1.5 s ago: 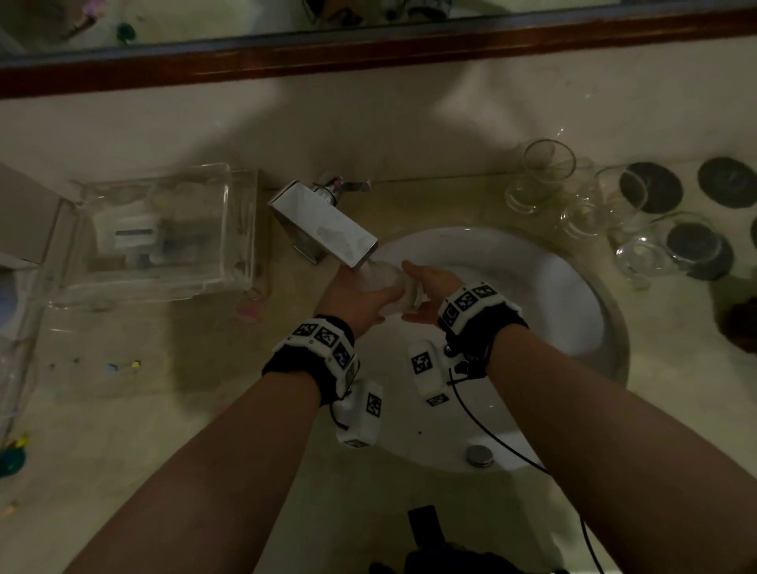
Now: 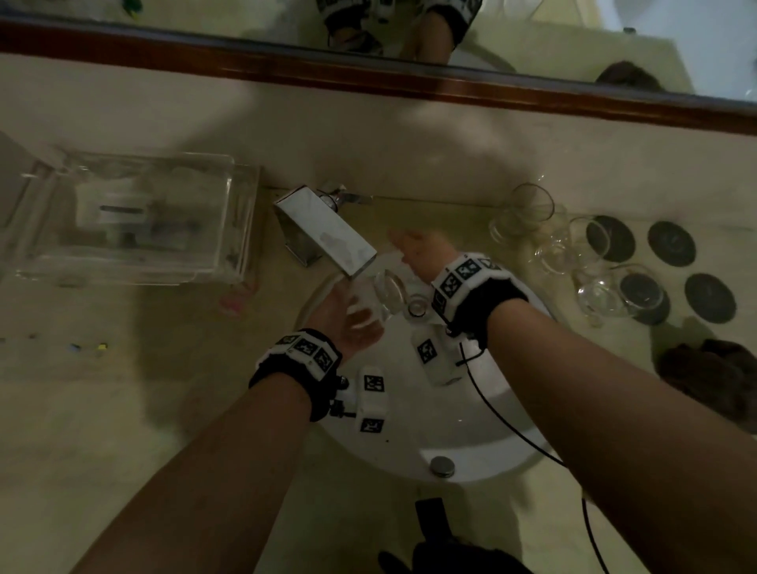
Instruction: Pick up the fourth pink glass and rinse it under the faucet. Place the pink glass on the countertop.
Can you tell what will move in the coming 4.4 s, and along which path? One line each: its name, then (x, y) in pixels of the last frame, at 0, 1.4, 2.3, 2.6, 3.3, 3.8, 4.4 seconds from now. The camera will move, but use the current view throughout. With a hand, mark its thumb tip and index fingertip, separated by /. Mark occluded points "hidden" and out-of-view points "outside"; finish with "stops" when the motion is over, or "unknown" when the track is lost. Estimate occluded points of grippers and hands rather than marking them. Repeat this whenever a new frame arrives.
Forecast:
clear drinking glass: (378, 296) (430, 299) (470, 233) (475, 219) (476, 231) (605, 304) (643, 351)
dark brown cloth: (712, 376) (712, 376) (712, 376) (712, 376) (712, 376) (712, 376) (643, 360)
left hand: (358, 278)/(367, 296) (402, 277)/(412, 294) (455, 187)/(454, 221) (447, 169)/(439, 208) (541, 238)/(494, 192) (666, 335)/(655, 274) (688, 382)/(690, 338)
right hand: (389, 229)/(389, 240) (416, 305)/(430, 282) (477, 250)/(473, 168) (471, 233)/(476, 160) (510, 257)/(521, 199) (678, 307)/(669, 290) (690, 374)/(715, 336)

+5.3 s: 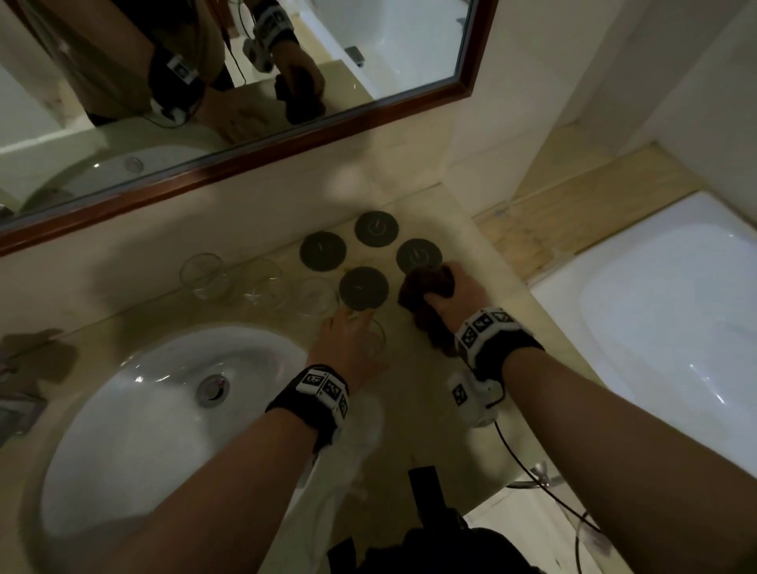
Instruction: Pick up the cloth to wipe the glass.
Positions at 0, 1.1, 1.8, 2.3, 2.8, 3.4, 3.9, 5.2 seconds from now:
clear drinking glass: (365, 336) (356, 337) (356, 337) (356, 337) (366, 337) (364, 294) (103, 281) outside
dark brown cloth: (428, 303) outside (54, 323) (393, 276) (433, 282) (416, 261) (201, 246) (39, 318)
left hand: (390, 360)/(373, 304) outside outside (328, 290)/(327, 286) (391, 361)/(374, 309) (385, 308)/(360, 265) (59, 266)/(14, 250) outside
right hand: (426, 293)/(436, 272) outside outside (357, 263)/(373, 237) (418, 263)/(421, 245) (392, 242)/(395, 226) (107, 242)/(119, 210) outside

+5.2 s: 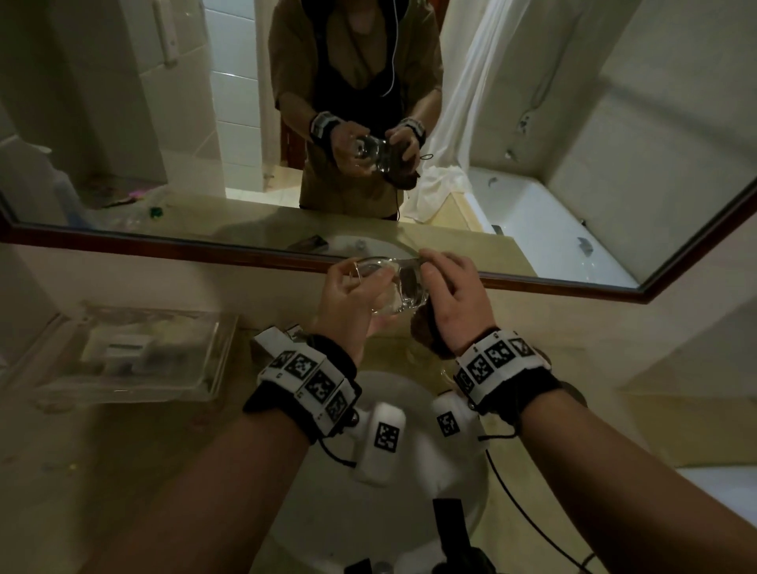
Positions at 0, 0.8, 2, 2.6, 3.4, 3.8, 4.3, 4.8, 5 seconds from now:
clear drinking glass: (390, 285) (394, 271) (404, 287) (448, 276) (492, 260) (537, 264) (490, 254) (445, 269) (433, 269)
dark brown cloth: (426, 322) (431, 311) (434, 292) (462, 315) (490, 313) (519, 310) (494, 299) (463, 303) (453, 305)
left hand: (390, 269)/(369, 259) (392, 265)/(368, 247) (416, 261)/(407, 252) (448, 273)/(455, 258) (487, 246)/(474, 238) (525, 242)/(513, 233) (477, 230)/(452, 225) (459, 245)/(437, 238) (442, 247)/(437, 242)
right hand: (426, 266)/(421, 249) (435, 255)/(430, 240) (441, 255)/(436, 238) (472, 271)/(469, 247) (508, 260)/(489, 244) (543, 247)/(524, 234) (506, 240)/(491, 226) (472, 249)/(457, 237) (462, 256)/(448, 245)

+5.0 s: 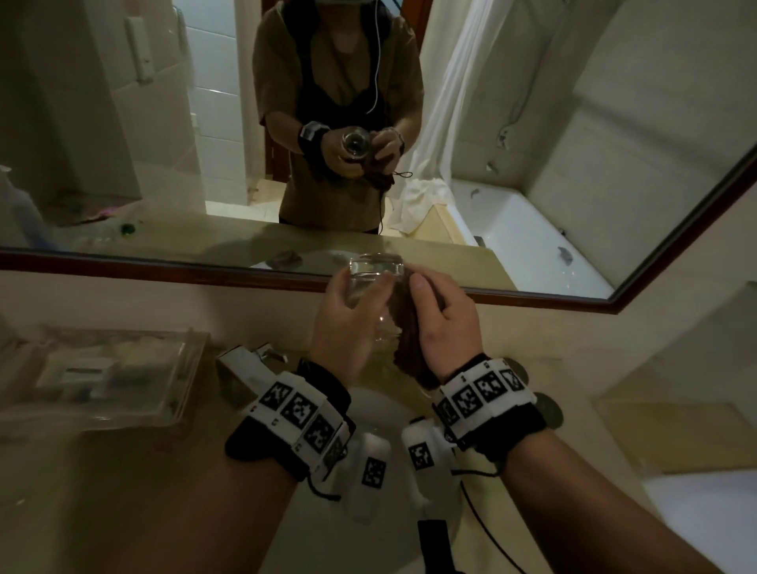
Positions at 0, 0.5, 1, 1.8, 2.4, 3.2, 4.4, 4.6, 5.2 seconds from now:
clear drinking glass: (377, 292) (360, 300) (366, 301) (374, 286) (384, 298) (386, 290) (385, 287) (399, 290) (396, 285)
dark brown cloth: (408, 325) (390, 330) (392, 333) (404, 324) (408, 336) (411, 334) (412, 327) (418, 342) (416, 332)
left hand: (393, 269)/(389, 263) (365, 276)/(350, 275) (371, 268)/(371, 265) (391, 265)/(377, 262) (387, 279)/(382, 273) (397, 268)/(400, 255) (404, 272)/(384, 248) (412, 273)/(397, 253) (414, 271)/(411, 249)
right hand: (416, 277)/(403, 265) (396, 286)/(387, 274) (402, 285)/(393, 275) (416, 278)/(404, 265) (423, 282)/(410, 271) (427, 292)/(418, 271) (433, 275)/(421, 260) (443, 276)/(425, 265) (439, 276)/(422, 268)

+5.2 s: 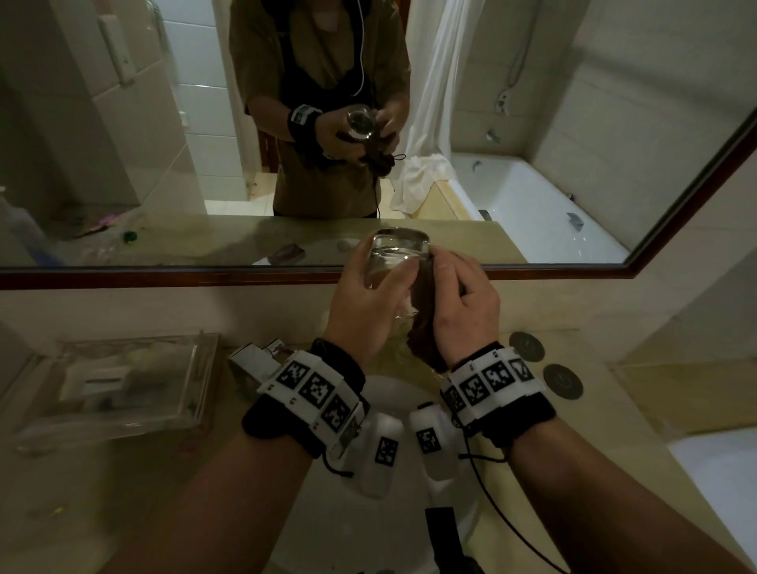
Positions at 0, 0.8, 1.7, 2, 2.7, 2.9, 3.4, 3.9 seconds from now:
clear drinking glass: (399, 271) (410, 233) (460, 208) (443, 204) (455, 224) (454, 236) (459, 230) (443, 218)
dark brown cloth: (423, 317) (439, 279) (476, 274) (476, 260) (477, 288) (474, 299) (482, 302) (483, 270)
left hand: (416, 255)/(411, 232) (426, 220)/(409, 194) (470, 193)/(441, 167) (465, 184)/(422, 158) (469, 193)/(442, 172) (472, 208)/(471, 197) (473, 219)/(439, 181) (469, 201)/(429, 168)
right hand: (443, 257)/(424, 250) (461, 213)/(436, 223) (507, 190)/(480, 194) (506, 188)/(485, 180) (501, 199)/(471, 216) (495, 212)/(469, 214) (506, 207)/(479, 228) (512, 199)/(483, 193)

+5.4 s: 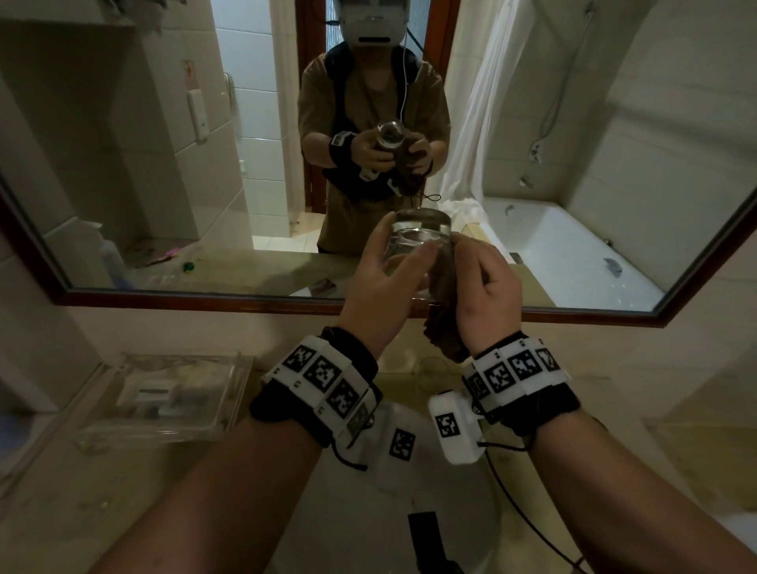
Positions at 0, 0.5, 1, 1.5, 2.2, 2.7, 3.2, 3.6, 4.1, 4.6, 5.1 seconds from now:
clear drinking glass: (419, 252) (425, 253) (431, 254) (444, 257) (454, 264) (447, 261) (433, 274) (406, 275) (459, 284) (525, 305) (494, 303)
dark brown cloth: (444, 308) (454, 305) (463, 306) (481, 309) (499, 313) (491, 316) (462, 326) (435, 341) (494, 339) (556, 354) (517, 354)
left hand: (432, 245)/(403, 218) (436, 245)/(407, 218) (436, 235)/(416, 225) (466, 239)/(433, 215) (484, 244)/(447, 215) (459, 241)/(435, 219) (440, 250)/(428, 241) (416, 265)/(399, 243) (478, 269)/(452, 245) (554, 288)/(534, 273) (516, 289)/(474, 266)
right hand: (464, 242)/(446, 233) (470, 236)/(452, 231) (480, 235)/(462, 230) (497, 245)/(486, 229) (526, 244)/(499, 237) (513, 248)/(493, 234) (476, 258)/(462, 247) (450, 263)/(431, 260) (513, 264)/(491, 265) (576, 283)/(549, 270) (533, 272)/(508, 267)

